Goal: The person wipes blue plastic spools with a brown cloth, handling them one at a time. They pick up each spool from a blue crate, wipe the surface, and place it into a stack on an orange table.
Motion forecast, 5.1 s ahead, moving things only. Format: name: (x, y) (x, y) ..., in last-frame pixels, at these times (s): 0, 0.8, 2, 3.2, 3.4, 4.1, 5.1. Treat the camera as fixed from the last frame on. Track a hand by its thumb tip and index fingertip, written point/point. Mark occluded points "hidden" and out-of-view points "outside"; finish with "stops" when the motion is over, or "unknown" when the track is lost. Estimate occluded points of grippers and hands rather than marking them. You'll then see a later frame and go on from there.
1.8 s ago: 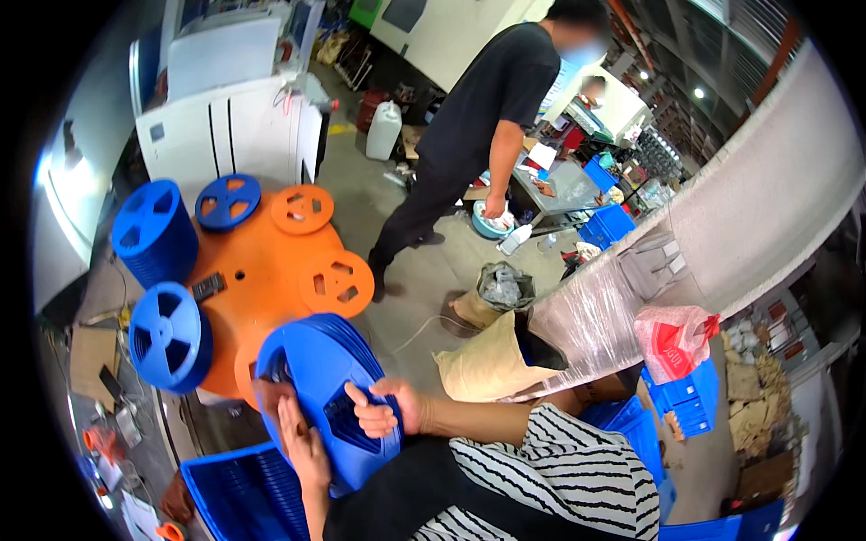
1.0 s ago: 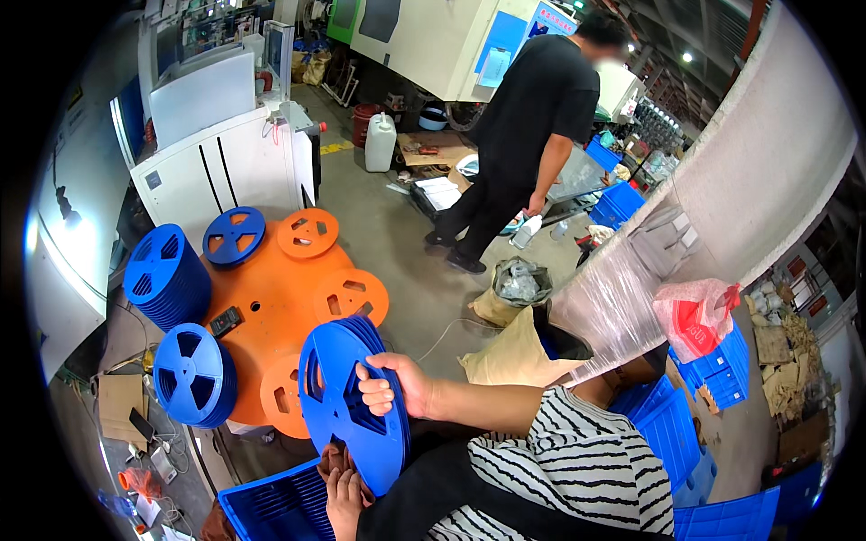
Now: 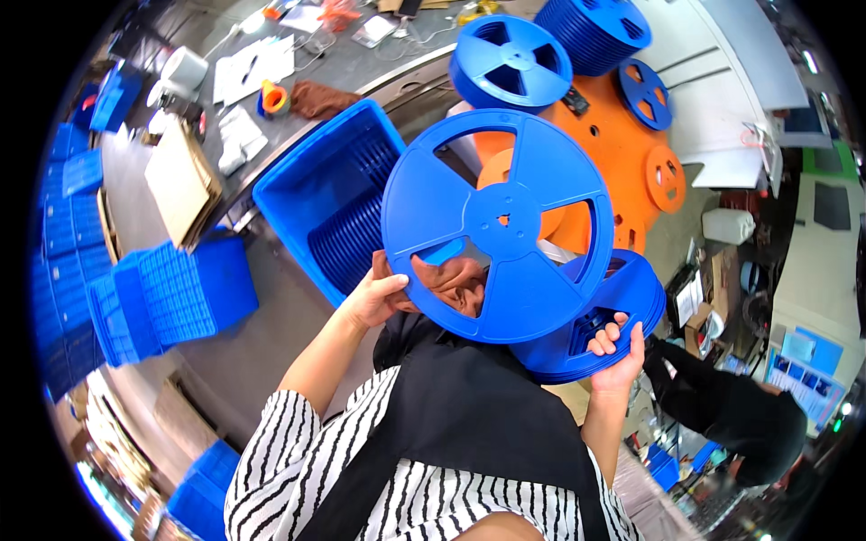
brown cloth: (440, 284) (355, 212) (498, 210) (412, 305) (390, 295) (346, 263) (389, 155)
blue plastic spool: (498, 225) (346, 188) hidden hidden hidden hidden hidden
blue plastic spool: (585, 311) (570, 297) (536, 277) (467, 232) (448, 217) (337, 212) hidden
blue plastic spool: hidden hidden hidden (598, 276) (568, 281) (557, 272) (538, 252)
blue plastic spool stack: (593, 318) (575, 306) (541, 284) (610, 280) (579, 287) (565, 279) (538, 258)
left hand: (406, 278)/(413, 251) (350, 214)/(351, 208) (517, 268)/(530, 232) (397, 293)/(398, 268) (372, 289)/(376, 263) (337, 248)/(334, 237) (418, 209)/(416, 176)
right hand: (641, 323)/(622, 315) (630, 318)/(609, 311) (648, 348)/(611, 353) (640, 281)/(612, 276) (633, 280)/(608, 279) (615, 290)/(589, 286) (651, 318)/(622, 319)

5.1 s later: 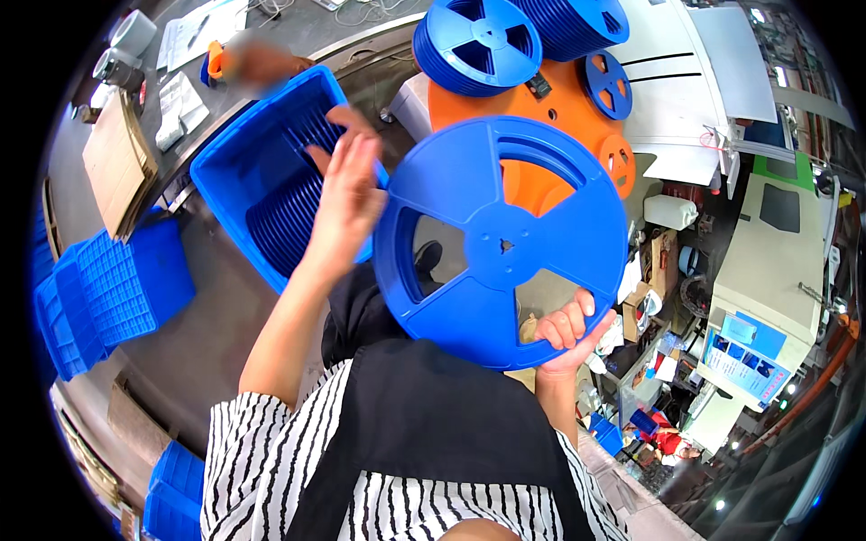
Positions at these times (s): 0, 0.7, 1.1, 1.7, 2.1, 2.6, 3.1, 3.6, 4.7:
brown cloth: (345, 135) (374, 237) (406, 251) (354, 302) (329, 294) (283, 233) (312, 220) (403, 172) (387, 231)
blue plastic spool: (503, 243) (483, 273) (515, 255) (408, 216) (371, 209) (267, 186) (299, 172) hidden hidden
blue plastic spool stack: (503, 249) (486, 280) (514, 260) (558, 268) (519, 268) (511, 269) (520, 267) (477, 243) (495, 235)
left hand: (376, 197)/(375, 159) (391, 265)/(399, 227) (400, 305)/(429, 276) (342, 291)/(340, 267) (307, 290)/(307, 270) (273, 218)/(271, 207) (301, 198)/(301, 193) (470, 252)/(491, 208) (387, 276)/(414, 249)
right hand: (616, 309)/(589, 311) (599, 314)/(571, 320) (629, 284)/(605, 286) (553, 286)/(550, 279) (547, 291)/(550, 277) (528, 304)/(532, 284) (565, 308)/(554, 306) (581, 311)/(558, 314) (604, 263)/(583, 264)

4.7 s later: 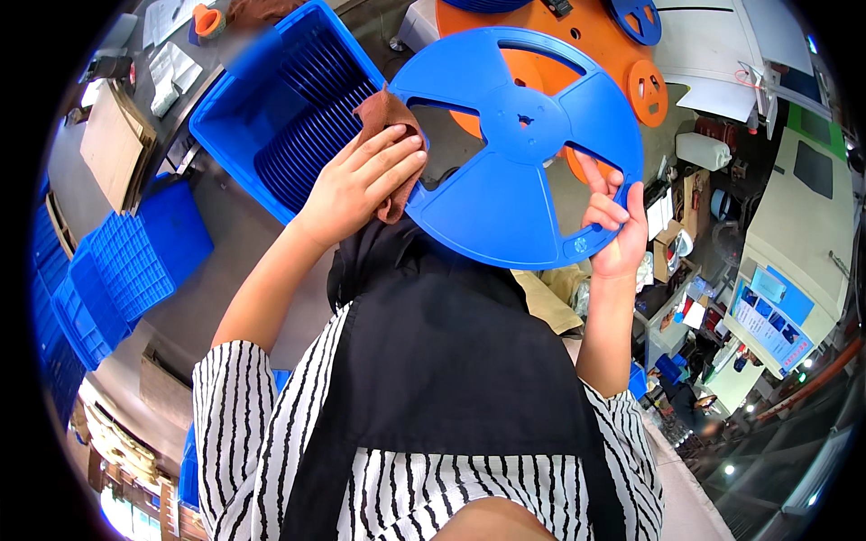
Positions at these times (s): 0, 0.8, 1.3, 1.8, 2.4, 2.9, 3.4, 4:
brown cloth: (390, 135) (363, 218) (285, 225) (304, 154) (299, 146) (315, 145) (384, 215) (330, 156)
blue plastic spool stack: (517, 138) (455, 118) (289, 159) (287, 113) (284, 103) (288, 88) hidden hidden
blue plastic spool stack: (484, 4) (484, 4) (484, 4) (484, 4) (484, 4) (484, 4) outside outside
left hand: (391, 186)/(421, 153) (354, 199)/(356, 176) (275, 203)/(272, 195) (288, 134)/(285, 132) (288, 128)/(283, 124) (323, 144)/(322, 133) (388, 226)/(377, 218) (336, 155)/(324, 139)
right hand: (646, 180)/(622, 178) (632, 200)/(617, 186) (540, 206)/(525, 202) (541, 206)/(524, 201) (530, 147)/(514, 147) (536, 72)/(526, 74) (451, 11)/outside (519, 0)/outside

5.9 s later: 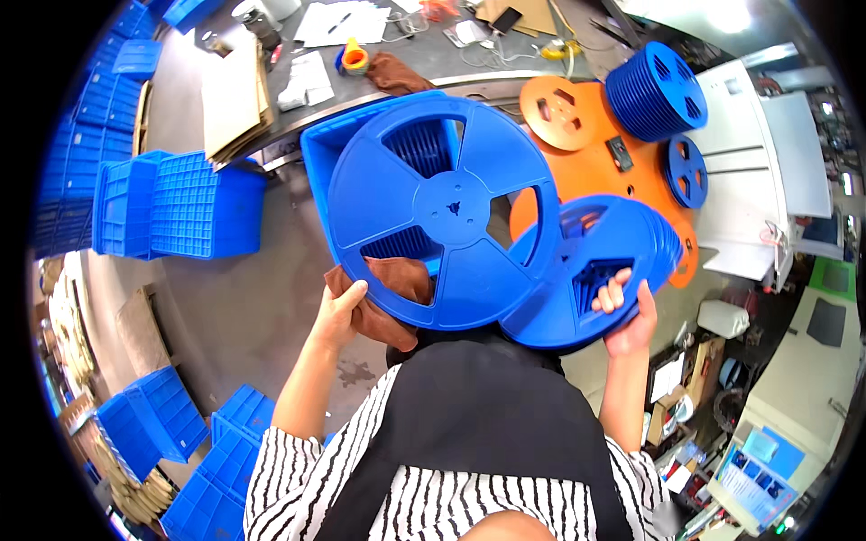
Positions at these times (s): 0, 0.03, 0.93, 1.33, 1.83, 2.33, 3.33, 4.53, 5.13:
brown cloth: (383, 300) (379, 298) (371, 226) (387, 228) (400, 204) (493, 203) (477, 274) (359, 243) (383, 220)
blue plastic spool stack: (595, 270) (591, 271) (570, 286) (571, 287) (564, 262) (563, 271) (567, 282) (572, 287) (576, 294)
blue plastic spool: (445, 212) (442, 212) (371, 182) (389, 186) hidden hidden hidden hidden hidden
blue plastic spool: (579, 272) (576, 273) (564, 281) (567, 284) (562, 260) (554, 269) (560, 272) (355, 193) (382, 178)
left hand: (366, 282)/(368, 261) (359, 281)/(361, 259) (367, 199)/(368, 198) (384, 205)/(385, 205) (402, 200)/(412, 202) (514, 254)/(523, 216) (459, 311)/(483, 293) (355, 223)/(357, 214) (381, 202)/(382, 196)
right hand: (646, 282)/(622, 276) (643, 285)/(619, 279) (626, 320)/(609, 309) (625, 329)/(608, 316) (653, 338)/(634, 331) (641, 345)/(619, 339) (664, 296)/(632, 279) (618, 304)/(602, 297) (618, 322)/(604, 316)

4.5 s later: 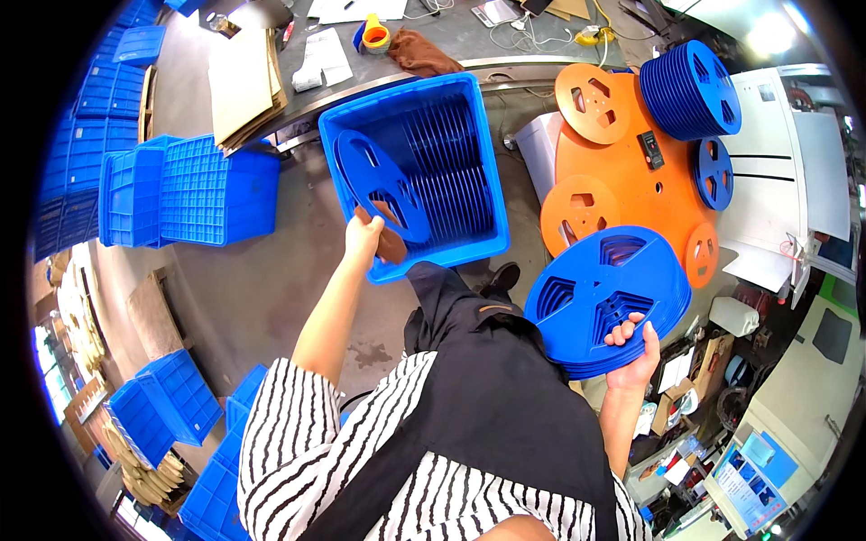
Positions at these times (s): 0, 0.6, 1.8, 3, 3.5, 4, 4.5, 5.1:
brown cloth: (386, 239) (408, 210) (519, 238) (444, 282) (376, 231) (406, 222) (495, 148) (519, 247)
blue plastic spool stack: (608, 303) (612, 312) (606, 299) (619, 302) (616, 309) (616, 316) (608, 281) (606, 301)
blue plastic spool: (382, 187) (407, 166) hidden hidden hidden hidden hidden hidden
blue plastic spool: (602, 292) (607, 301) (602, 289) (514, 208) (372, 179) (405, 175) hidden hidden
blue plastic spool: hidden hidden hidden (612, 295) (611, 301) (611, 308) (608, 276) (605, 292)
left hand: (382, 219)/(384, 209) (406, 191)/(407, 184) (501, 296)/(532, 266) (430, 265)/(435, 245) (370, 210)/(373, 205) (406, 197)/(400, 184) (513, 205)/(513, 158) (495, 300)/(530, 273)
right hand: (650, 324)/(635, 315) (648, 342)/(636, 334) (677, 375)/(657, 366) (666, 322)/(648, 313) (660, 334)/(647, 325) (655, 351)/(643, 343) (682, 378)/(662, 374) (679, 375)/(661, 371)

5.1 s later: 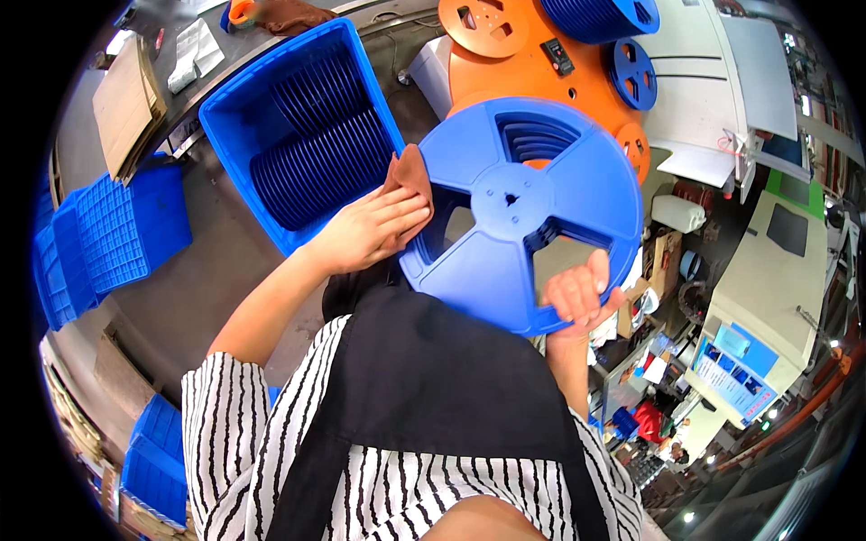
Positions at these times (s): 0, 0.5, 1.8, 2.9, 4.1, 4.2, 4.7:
brown cloth: (409, 180) (409, 220) (276, 183) (485, 163) (347, 240) (334, 245) (281, 238)
blue plastic spool stack: (520, 218) (555, 219) (527, 207) (470, 194) (561, 210) (556, 216) (528, 218)
blue plastic spool: (516, 208) (508, 187) (266, 135) hidden hidden hidden hidden
blue plastic spool: hidden (542, 211) (519, 201) (466, 190) (413, 151) (402, 155) (310, 151)
left hand: (398, 244)/(428, 205) (391, 245)/(419, 225) (267, 168)/(265, 157) (523, 251)/(549, 214) (336, 229)/(342, 207) (321, 231)/(331, 209) (265, 226)/(267, 213)
right hand: (626, 289)/(604, 286) (643, 206)/(589, 172) (594, 222)/(566, 212) (620, 254)/(578, 258) (608, 204)/(573, 191) (609, 211)/(578, 198) (597, 221)/(567, 211)

